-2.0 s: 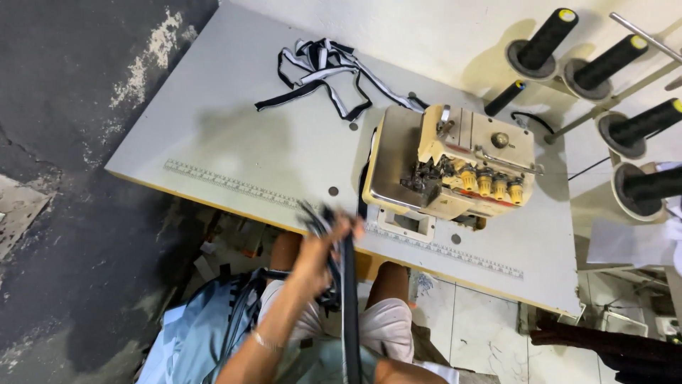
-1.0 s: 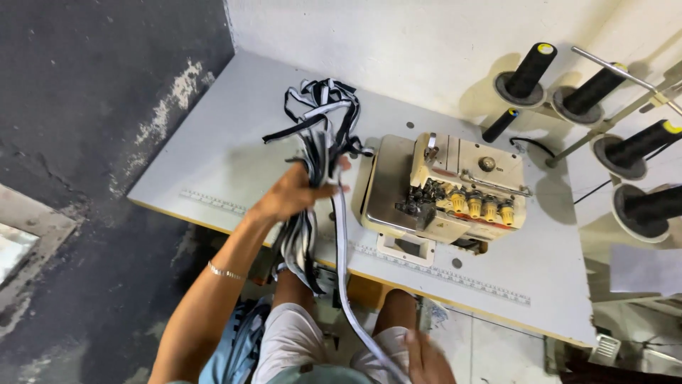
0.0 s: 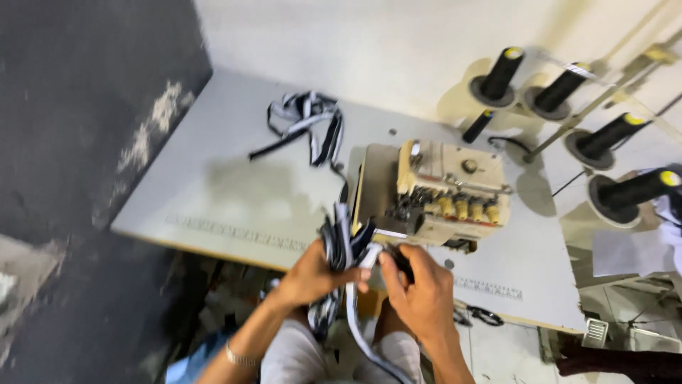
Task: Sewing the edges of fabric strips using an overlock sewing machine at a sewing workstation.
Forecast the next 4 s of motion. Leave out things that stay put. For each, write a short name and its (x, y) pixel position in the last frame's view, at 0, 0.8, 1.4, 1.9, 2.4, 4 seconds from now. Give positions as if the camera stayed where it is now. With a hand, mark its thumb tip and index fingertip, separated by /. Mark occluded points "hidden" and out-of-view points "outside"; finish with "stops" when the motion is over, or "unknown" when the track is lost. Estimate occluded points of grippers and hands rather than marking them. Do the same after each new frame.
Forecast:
bundle of black and white fabric strips: (337, 261) (351, 262) (320, 314) (221, 319) (301, 260) (349, 303)
long chain of black and white fabric strips: (306, 123) (306, 123) (321, 126) (309, 135) (287, 170) (287, 170)
black-handled scissors: (437, 290) (461, 302) (361, 285) (388, 274) hidden (390, 334)
left hand: (372, 276)/(367, 279) (382, 270)/(386, 265) (299, 362)/(303, 318) (167, 316)/(172, 283) (325, 225)/(322, 218) (365, 339)/(378, 311)
right hand: (384, 260)/(397, 255) (427, 258)/(420, 259) (343, 251)/(329, 261) (372, 257)/(361, 278) (348, 373)/outside (389, 276)/(373, 288)

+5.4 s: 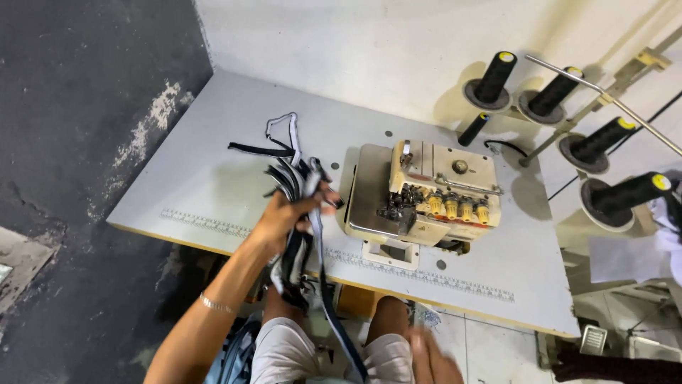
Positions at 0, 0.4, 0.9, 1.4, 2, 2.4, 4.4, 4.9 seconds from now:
bundle of black and white fabric strips: (295, 219) (276, 226) (276, 259) (298, 254) (324, 257) (323, 263) (266, 191) (274, 193)
long chain of black and white fabric strips: (282, 141) (282, 141) (282, 141) (282, 141) (282, 141) (282, 141) (312, 223) (307, 251)
black-handled scissors: hidden (374, 299) (380, 280) (403, 281) (414, 298) (381, 325) hidden hidden
left hand: (323, 199)/(327, 191) (303, 219)/(313, 217) (302, 269)/(310, 268) (323, 261)/(336, 238) (357, 260)/(357, 268) (356, 279)/(357, 284) (279, 123)/(291, 131) (295, 146)/(311, 147)
right hand: (418, 323)/(398, 331) (323, 270)/(339, 266) (341, 244)/(345, 233) (361, 249)/(377, 245) (369, 256)/(373, 247) (378, 254)/(359, 280) unknown

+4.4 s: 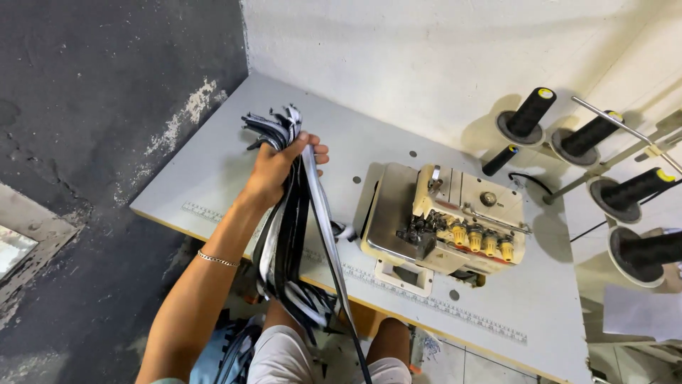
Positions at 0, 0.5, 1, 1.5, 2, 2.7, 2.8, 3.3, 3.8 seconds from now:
bundle of black and white fabric strips: (286, 197) (295, 201) (312, 226) (330, 269) (343, 292) (320, 272) (312, 265) (331, 278) (356, 279)
long chain of black and white fabric strips: (328, 235) (319, 262) (284, 155) (313, 177) (313, 177) (313, 177) (313, 177) (313, 177) (309, 207)
black-handled scissors: hidden hidden (376, 350) (401, 304) (421, 313) (438, 320) (432, 318) (406, 318) (418, 304)
left hand: (307, 133)/(317, 141) (322, 157)/(337, 160) (339, 207)/(350, 184) (357, 259)/(378, 237) (368, 299)/(366, 313) (329, 279)/(336, 283) (325, 267)/(331, 263) (353, 284)/(355, 271) (358, 306)/(348, 306)

